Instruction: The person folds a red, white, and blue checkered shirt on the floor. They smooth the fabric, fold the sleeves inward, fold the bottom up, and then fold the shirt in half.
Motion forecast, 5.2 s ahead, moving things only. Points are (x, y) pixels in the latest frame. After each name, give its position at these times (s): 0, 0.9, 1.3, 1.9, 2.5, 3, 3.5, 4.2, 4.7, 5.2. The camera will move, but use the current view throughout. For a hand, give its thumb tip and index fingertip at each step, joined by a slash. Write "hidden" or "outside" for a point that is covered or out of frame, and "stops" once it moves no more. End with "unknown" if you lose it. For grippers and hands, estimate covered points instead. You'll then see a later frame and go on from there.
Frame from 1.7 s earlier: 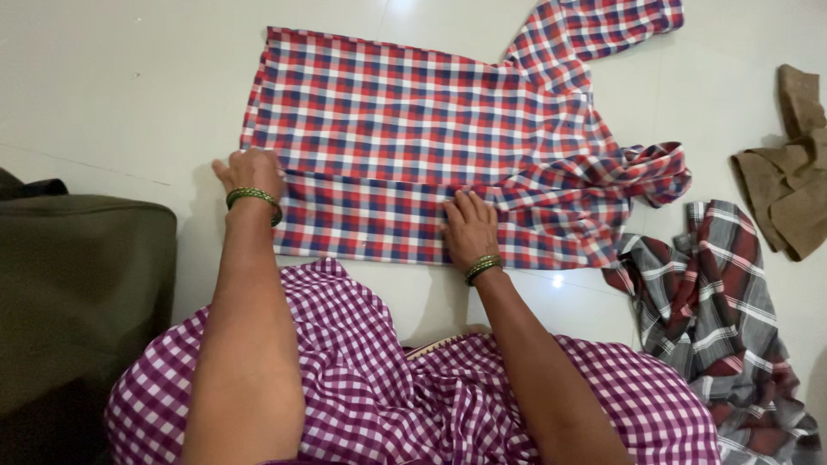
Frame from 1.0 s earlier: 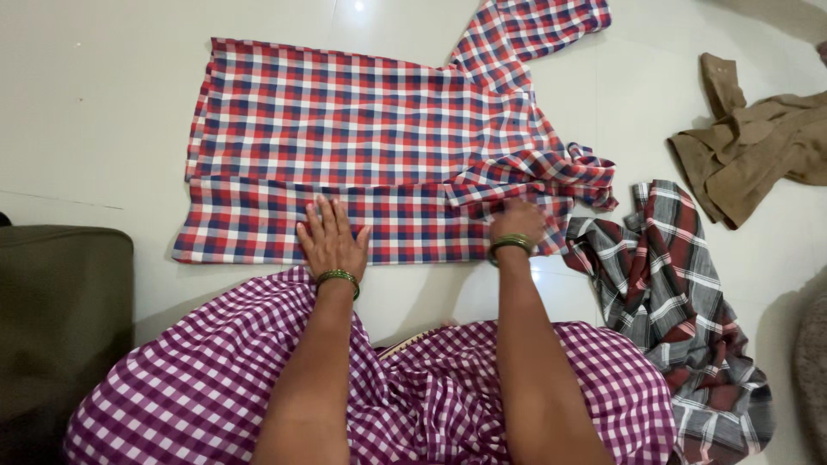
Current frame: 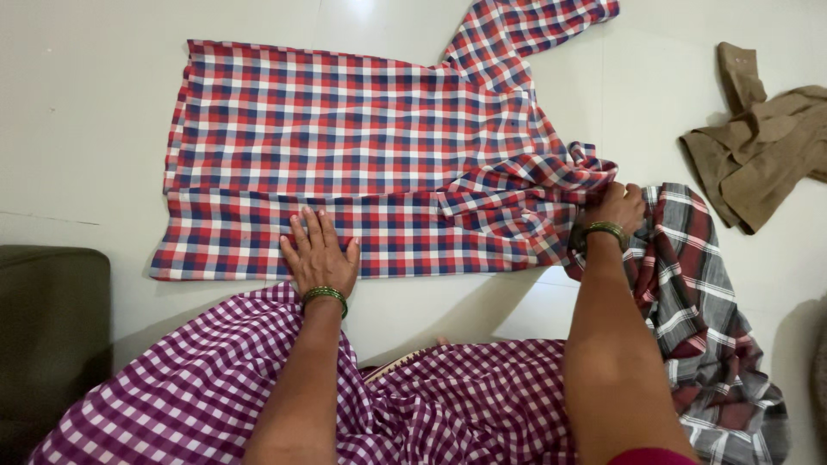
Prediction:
left hand: (353, 241)/(320, 210) (353, 240)/(320, 210) (354, 239)/(321, 210) (362, 211)/(390, 220) (382, 256)/(398, 235) (402, 247)/(378, 209) (353, 224)/(350, 226) (247, 234)/(245, 214) (220, 214)/(224, 201) (152, 199)/(158, 186)
right hand: (595, 207)/(613, 192) (592, 195)/(609, 203) (649, 154)/(653, 155) (418, 223)/(414, 213) (433, 231)/(435, 197) (430, 219)/(440, 194) (464, 207)/(462, 185) (485, 201)/(475, 188) (513, 201)/(508, 182) (500, 206)/(501, 186)

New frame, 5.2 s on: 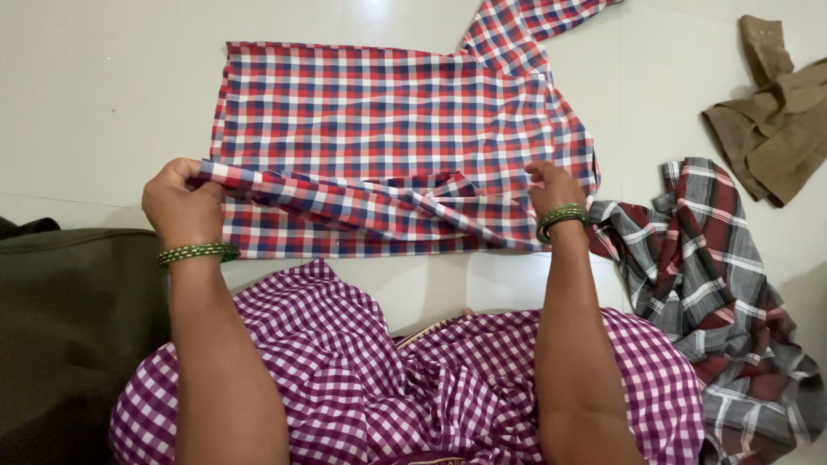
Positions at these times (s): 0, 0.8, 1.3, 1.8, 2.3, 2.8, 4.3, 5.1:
red, white and blue checkered shirt: (407, 149) (415, 153) stops
left hand: (212, 188)/(217, 175) (258, 248)/(259, 235) (270, 237)/(256, 238) (235, 218)/(240, 220) (247, 209)/(237, 214) (263, 237)/(247, 239) (241, 190)/(241, 167) (253, 184)/(235, 189)
right hand: (527, 188)/(528, 169) (450, 248)/(447, 233) (450, 241)/(454, 228) (455, 251)/(453, 244) (448, 195)/(442, 181) (446, 197)/(444, 186) (452, 185)/(454, 184) (453, 184)/(455, 175)

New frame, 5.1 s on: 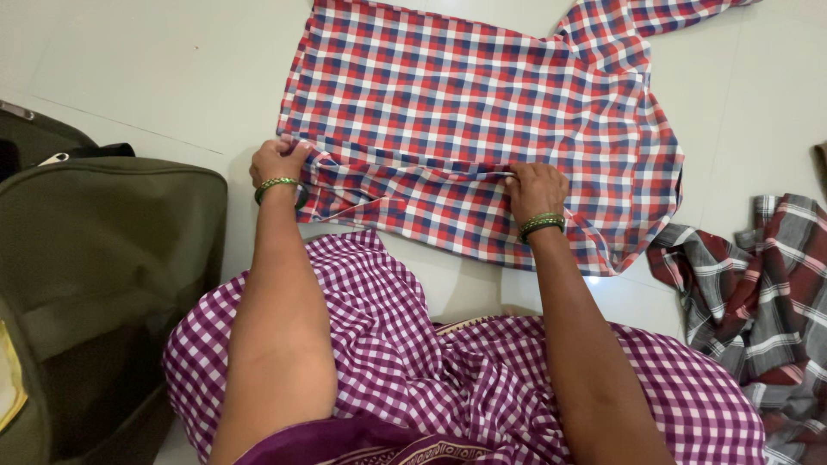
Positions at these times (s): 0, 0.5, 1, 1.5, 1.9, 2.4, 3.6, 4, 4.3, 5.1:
red, white and blue checkered shirt: (482, 139) (481, 139) (478, 133) (483, 135) (473, 137) (475, 138) (469, 136) (475, 148) (470, 143) (461, 138)
left hand: (307, 147)/(289, 150) (286, 136)/(275, 140) (278, 138)/(264, 122) (308, 198)/(295, 179) (293, 184)/(283, 176) (328, 152)/(319, 152) (530, 174)/(522, 171) (503, 254)/(490, 219) (494, 258)/(481, 214) (477, 202)/(476, 200)
right hand: (510, 177)/(513, 168) (515, 177)/(517, 176) (514, 176)/(516, 171) (526, 186)/(528, 174) (586, 212)/(588, 207) (568, 226)/(572, 218) (575, 220)/(581, 209) (613, 250)/(647, 250) (622, 224)/(654, 220) (590, 212)/(588, 185)

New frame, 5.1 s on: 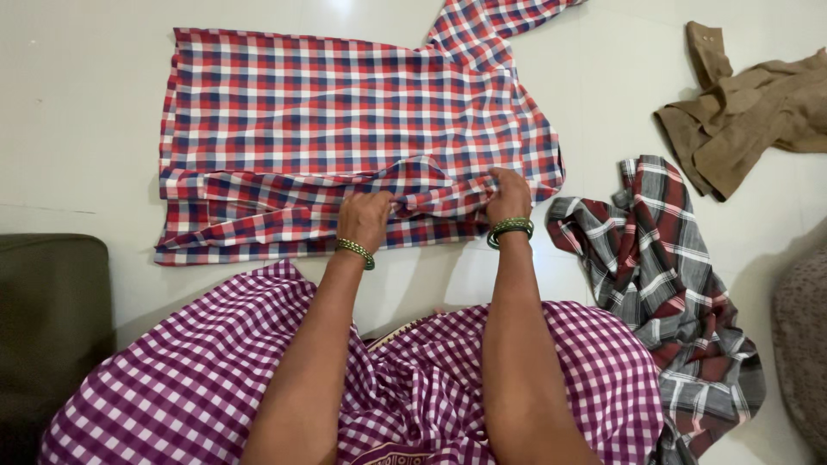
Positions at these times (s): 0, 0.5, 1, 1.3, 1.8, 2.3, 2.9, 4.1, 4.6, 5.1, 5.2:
red, white and blue checkered shirt: (366, 142) (373, 141) (370, 143) (371, 141) (378, 144) (376, 149) (382, 153) (379, 134) (378, 117) (349, 111) (342, 114)
left hand: (392, 203)/(391, 200) (362, 209)/(363, 200) (201, 150)/(209, 150) (200, 175)/(203, 170) (202, 183)/(197, 175) (186, 150)/(183, 136) (282, 322)/(286, 316) (216, 191)/(212, 176) (189, 135)/(199, 127) (261, 101)/(290, 125) (236, 116)/(293, 135)
right hand: (498, 195)/(492, 170) (467, 181)/(465, 179) (490, 156)/(489, 156) (477, 215)/(465, 208) (484, 200)/(481, 192) (501, 186)/(507, 181) (489, 235)/(493, 211) unknown

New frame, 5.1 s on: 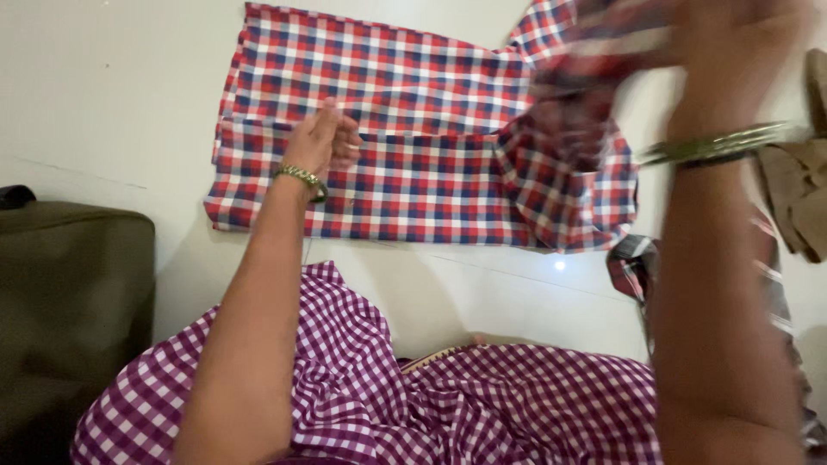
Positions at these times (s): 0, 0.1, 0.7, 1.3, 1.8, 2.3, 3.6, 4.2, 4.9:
red, white and blue checkered shirt: (426, 132) (424, 139) (430, 141) (434, 143) (439, 144) (441, 144) (452, 146) (449, 144) (436, 142)
left hand: (328, 103)/(350, 128) (300, 116)/(351, 138) (318, 180)/(287, 154) (295, 174)/(286, 165) (298, 148)/(285, 140) (313, 171)/(280, 136) (274, 170)/(265, 178) (240, 164)/(217, 149) (255, 179)/(234, 170)
right hand: (587, 32)/outside (508, 100)/(528, 47) (552, 238)/(564, 219) (539, 237)/(551, 222) (517, 244)/(526, 225) (518, 244)/(526, 225) (512, 246)/(518, 226) (519, 241)/(524, 218) (542, 224)/(536, 205)

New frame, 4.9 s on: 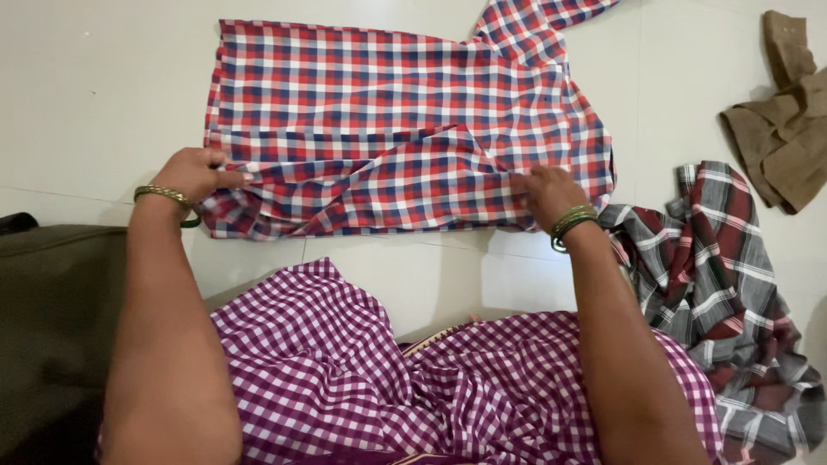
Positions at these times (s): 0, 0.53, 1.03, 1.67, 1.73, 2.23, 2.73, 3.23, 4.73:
left hand: (242, 185)/(222, 179) (231, 166)/(211, 156) (271, 166)/(265, 162) (235, 138)/(237, 138) (229, 134)/(230, 132) (241, 201)/(210, 209) (212, 213)/(193, 216) (187, 162)/(180, 169) (214, 141)/(182, 141)
right hand: (527, 202)/(519, 185) (505, 186)/(511, 165) (489, 158)/(494, 143) (465, 142)/(465, 138) (466, 138)/(469, 131) (400, 176)/(395, 171) (389, 209)/(384, 198) (388, 214)/(384, 197) (496, 141)/(505, 161)

